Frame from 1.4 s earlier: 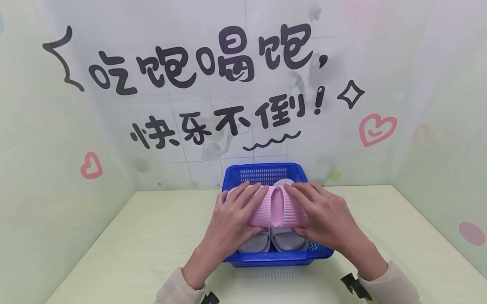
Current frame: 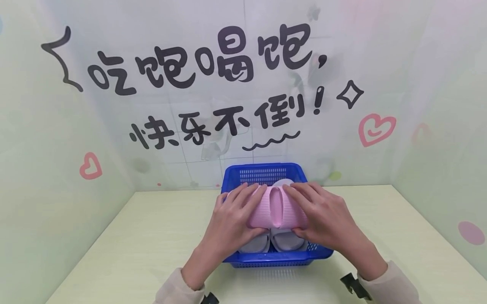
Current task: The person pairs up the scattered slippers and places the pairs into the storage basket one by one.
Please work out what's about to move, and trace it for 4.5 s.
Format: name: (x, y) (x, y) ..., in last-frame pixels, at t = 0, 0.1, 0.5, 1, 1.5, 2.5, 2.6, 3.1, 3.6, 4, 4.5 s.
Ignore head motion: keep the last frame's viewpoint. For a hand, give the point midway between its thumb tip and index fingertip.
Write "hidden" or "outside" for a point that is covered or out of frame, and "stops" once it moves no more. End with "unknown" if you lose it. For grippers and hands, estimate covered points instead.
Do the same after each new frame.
pair of pink slippers: (272, 207) (272, 207) (272, 208) (271, 208) (271, 208) (271, 209) (272, 208) (272, 208) (273, 209) (280, 199) (285, 195)
left hand: (261, 209) (261, 209) (261, 209) (261, 210) (261, 210) (261, 211) (261, 211) (260, 209) (262, 211) (251, 198) (225, 185)
right hand: (281, 210) (281, 210) (281, 210) (281, 211) (280, 211) (281, 211) (280, 211) (275, 218) (278, 219) (282, 213) (290, 208)

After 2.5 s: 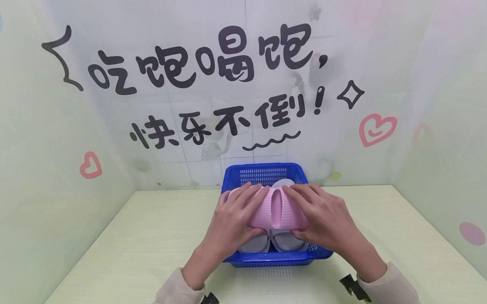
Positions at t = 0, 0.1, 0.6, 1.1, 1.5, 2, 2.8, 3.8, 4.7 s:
pair of pink slippers: (272, 209) (272, 208) (272, 208) (273, 209) (280, 199) (285, 195) (277, 205) (250, 215) (251, 219)
left hand: (261, 211) (261, 211) (261, 209) (262, 211) (251, 197) (225, 185) (220, 193) stops
right hand: (281, 211) (280, 211) (275, 218) (278, 219) (283, 213) (290, 208) (284, 208) (234, 205) (272, 199)

